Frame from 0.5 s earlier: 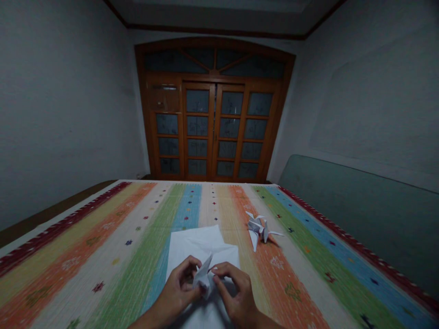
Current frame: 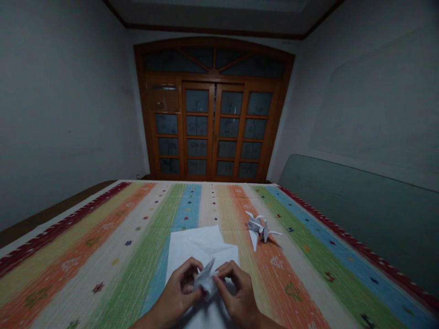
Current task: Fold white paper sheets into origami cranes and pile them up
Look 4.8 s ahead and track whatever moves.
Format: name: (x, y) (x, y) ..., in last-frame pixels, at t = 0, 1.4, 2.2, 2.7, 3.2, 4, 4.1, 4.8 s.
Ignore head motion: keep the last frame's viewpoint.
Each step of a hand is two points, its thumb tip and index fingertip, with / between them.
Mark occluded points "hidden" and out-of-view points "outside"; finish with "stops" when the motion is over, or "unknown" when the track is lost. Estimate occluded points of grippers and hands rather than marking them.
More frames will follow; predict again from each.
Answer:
white origami crane: (206, 279) (208, 286) (209, 282) (209, 283) (208, 272) (263, 244) stops
left hand: (210, 292)/(202, 279) (204, 276)/(210, 274) (207, 282)/(208, 273) (208, 286)/(209, 279) (206, 280)/(203, 271) (206, 282)/(202, 286) stops
right hand: (216, 276)/(219, 283) (216, 269)/(211, 277) (216, 279)/(209, 278) (216, 278)/(214, 276) (205, 280)/(210, 254) (268, 251)/(264, 239) (268, 251)/(264, 234) (281, 252)/(278, 232)

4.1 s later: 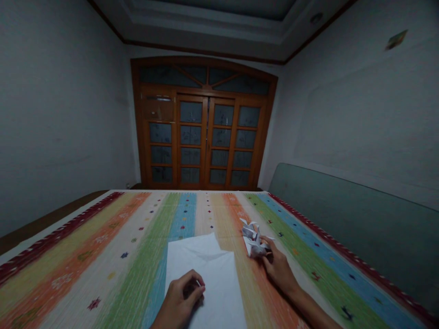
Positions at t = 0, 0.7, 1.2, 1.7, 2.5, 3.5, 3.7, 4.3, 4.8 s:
white paper sheet: (211, 281) (211, 281) (211, 281) (206, 287) (205, 282) (203, 283) (204, 283) (206, 290) (201, 263)
left hand: (207, 287)/(203, 292) (207, 286)/(202, 293) (207, 284)/(202, 294) (202, 300)/(207, 283) (184, 282)/(193, 270) (171, 276)/(185, 274) (173, 279)/(187, 278) (181, 302)/(189, 297) (181, 267)/(179, 285)
right hand: (261, 255)/(257, 239) (272, 255)/(269, 236) (230, 282)/(215, 266) (216, 305)/(204, 281) (237, 287)/(215, 276) (234, 277)/(219, 269) (233, 278)/(220, 272) (232, 275)/(220, 272) (230, 277)/(221, 268)

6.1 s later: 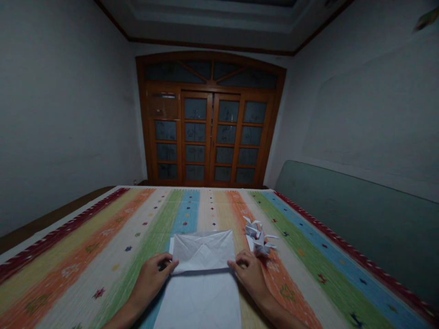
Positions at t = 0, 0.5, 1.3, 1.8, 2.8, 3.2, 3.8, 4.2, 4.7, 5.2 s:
white paper sheet: (203, 252) (202, 259) (207, 263) (205, 263) (202, 263) (200, 263) (201, 269) (201, 272) (203, 278) (205, 279)
left hand: (178, 260)/(175, 267) (175, 266)/(178, 266) (189, 291)/(203, 268) (196, 301)/(207, 270) (182, 272)/(180, 247) (179, 273)/(181, 253) (178, 272)/(184, 275) (179, 277)/(185, 280) (180, 278)/(186, 255) (182, 283)/(193, 271)
right hand: (227, 258)/(235, 270) (230, 266)/(232, 274) (233, 276)/(218, 258) (210, 303)/(204, 267) (223, 274)/(218, 252) (222, 281)/(213, 263) (225, 277)/(217, 262) (224, 273)/(213, 256) (221, 279)/(214, 271) (222, 277)/(216, 254)

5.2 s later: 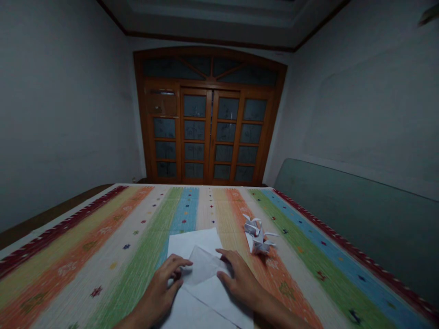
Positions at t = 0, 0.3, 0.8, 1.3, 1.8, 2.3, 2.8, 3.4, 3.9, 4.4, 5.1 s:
white paper sheet: (204, 277) (204, 279) (204, 282) (204, 280) (207, 286) (202, 286) (198, 292) (202, 285) stops
left hand: (180, 281)/(192, 269) (181, 282)/(191, 263) (179, 280)/(188, 265) (182, 283)/(190, 264) (174, 293)/(194, 287) (177, 292)/(194, 294) (182, 283)/(194, 264) (189, 306)/(205, 277) (187, 300)/(197, 266) stops
right hand: (222, 275)/(216, 252) (222, 273)/(215, 266) (223, 273)/(218, 276) (223, 270)/(215, 265) (222, 270)/(214, 264) (213, 290)/(205, 283) (210, 315)/(199, 290) (198, 327)/(189, 315) (201, 326)/outside (214, 323)/outside (211, 308)/(206, 268)

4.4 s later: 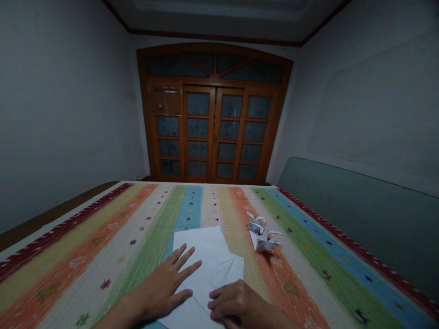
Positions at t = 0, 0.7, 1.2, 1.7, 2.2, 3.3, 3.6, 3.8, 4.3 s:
white paper sheet: (206, 282) (206, 283) (209, 281) (210, 278) (208, 272) (212, 276) (215, 275) stops
left hand: (191, 295)/(202, 264) (190, 294)/(201, 262) (190, 297)/(200, 262) (188, 287)/(197, 270) (184, 273)/(195, 270) (188, 282)/(197, 282) (191, 288)/(208, 264) (194, 289)/(210, 262) (204, 287)/(218, 262)
right hand: (219, 317)/(210, 327) (217, 303)/(211, 264) (227, 272)/(222, 249) (228, 273)/(222, 257) (231, 310)/(218, 277) (236, 274)/(231, 248) (237, 272)/(234, 248) (237, 272)/(231, 250) (224, 288)/(212, 262)

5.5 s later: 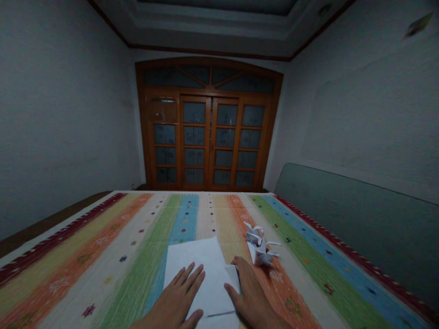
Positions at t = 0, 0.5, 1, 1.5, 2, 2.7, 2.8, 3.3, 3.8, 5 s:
white paper sheet: (215, 291) (215, 289) (212, 294) (211, 299) (208, 296) (206, 298) (206, 298) (205, 294) (211, 291) (209, 288)
left hand: (199, 313)/(209, 273) (199, 313)/(209, 274) (199, 312)/(206, 271) (197, 315)/(212, 279) (199, 317)/(211, 280) (201, 319)/(211, 279) (201, 318)/(210, 279) (197, 318)/(210, 279) (196, 313)/(207, 275) (193, 308)/(203, 281)
right hand: (230, 288)/(230, 263) (229, 288)/(224, 270) outside/(210, 284) outside/(208, 285) (216, 319)/(204, 298) outside/(200, 310) outside/(199, 311) (214, 323)/(202, 297) (217, 327)/(212, 277) (223, 307)/(215, 285)

